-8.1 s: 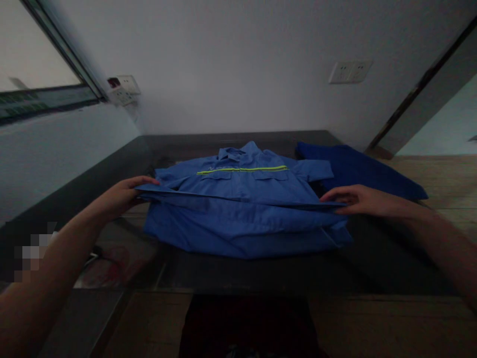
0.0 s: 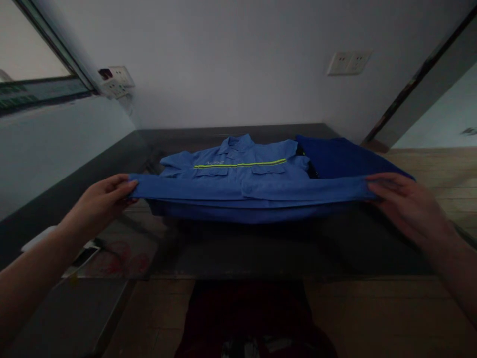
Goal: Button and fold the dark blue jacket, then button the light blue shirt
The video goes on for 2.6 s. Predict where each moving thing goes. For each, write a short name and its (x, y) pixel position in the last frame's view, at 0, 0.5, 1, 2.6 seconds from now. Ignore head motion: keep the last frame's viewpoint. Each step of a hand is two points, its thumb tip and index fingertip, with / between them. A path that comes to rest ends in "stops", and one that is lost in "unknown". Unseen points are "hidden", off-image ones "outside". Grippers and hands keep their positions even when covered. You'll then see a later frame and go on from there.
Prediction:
light blue shirt with yellow stripe: (241, 187) (240, 199) stops
left hand: (138, 179)/(139, 182) (160, 239)/(149, 219) (169, 250)/(171, 237) (222, 252)/(222, 256)
right hand: (368, 185)/(371, 180) (342, 232)/(340, 230) (331, 241)/(331, 234) (271, 247)/(262, 247)

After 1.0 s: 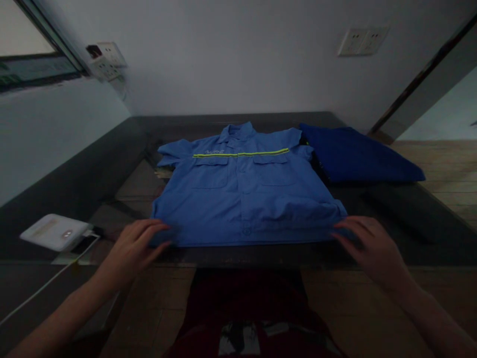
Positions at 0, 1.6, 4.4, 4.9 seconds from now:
light blue shirt with yellow stripe: (240, 191) (243, 191) outside (250, 193)
left hand: (168, 241)/(169, 229) (222, 243)/(222, 248) unknown
right hand: (333, 233)/(332, 227) (272, 239)/(262, 239) unknown

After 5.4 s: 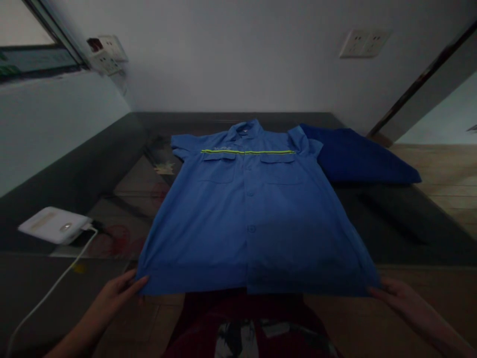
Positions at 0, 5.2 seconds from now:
light blue shirt with yellow stripe: (250, 201) (245, 219)
left hand: (149, 278)/(147, 285) (179, 171)/(178, 163)
right hand: (363, 288)/(357, 289) (327, 178)/(323, 168)

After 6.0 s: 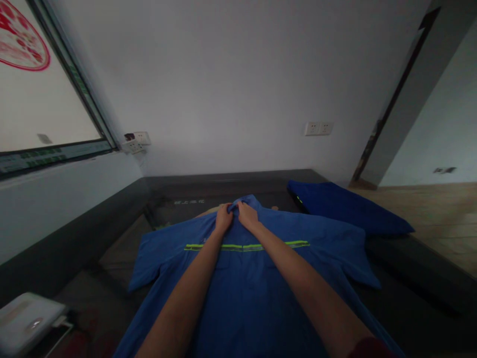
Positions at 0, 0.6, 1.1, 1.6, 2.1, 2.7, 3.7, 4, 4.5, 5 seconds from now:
left hand: (230, 213)/(232, 204) (230, 210)/(233, 205) (228, 208)/(232, 205) (223, 214)/(230, 207) (227, 212)/(228, 211) (225, 210)/(227, 209) (225, 211)/(224, 210) (225, 209)/(225, 212) (226, 208)/(223, 212) (228, 207)/(230, 205)
right hand: (241, 211)/(237, 206) (276, 221)/(271, 216) (262, 205)/(264, 199) (263, 202)/(261, 201) (263, 201)/(263, 206) (268, 199)/(267, 198) (269, 208)/(268, 206) (264, 207)/(267, 203) (267, 204)/(266, 204) (263, 203)/(263, 201)

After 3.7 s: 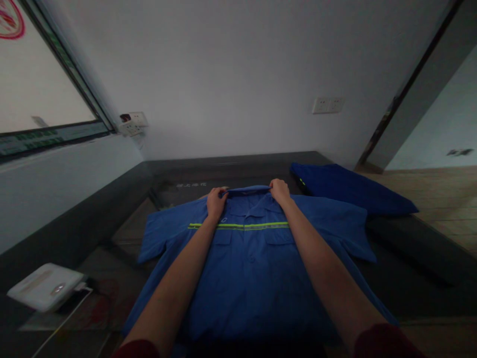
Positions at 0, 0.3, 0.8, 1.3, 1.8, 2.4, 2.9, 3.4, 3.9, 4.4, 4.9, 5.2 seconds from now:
left hand: (226, 193)/(226, 192) (226, 191)/(227, 193) (227, 190)/(225, 194) (230, 190)/(232, 187) (234, 186)/(234, 186) (236, 184)/(232, 188) (234, 187)/(232, 185) (224, 184)/(226, 180) (232, 198)/(229, 187) (231, 193)/(231, 183) (211, 196)/(211, 196) (211, 193)/(210, 196)
right hand: (271, 190)/(270, 188) (266, 189)/(269, 185) (269, 186)/(268, 186) (265, 185)/(265, 183) (262, 186)/(261, 183) (260, 184)/(260, 184) (261, 184)/(257, 183) (258, 180)/(259, 178) (251, 196)/(257, 187) unknown

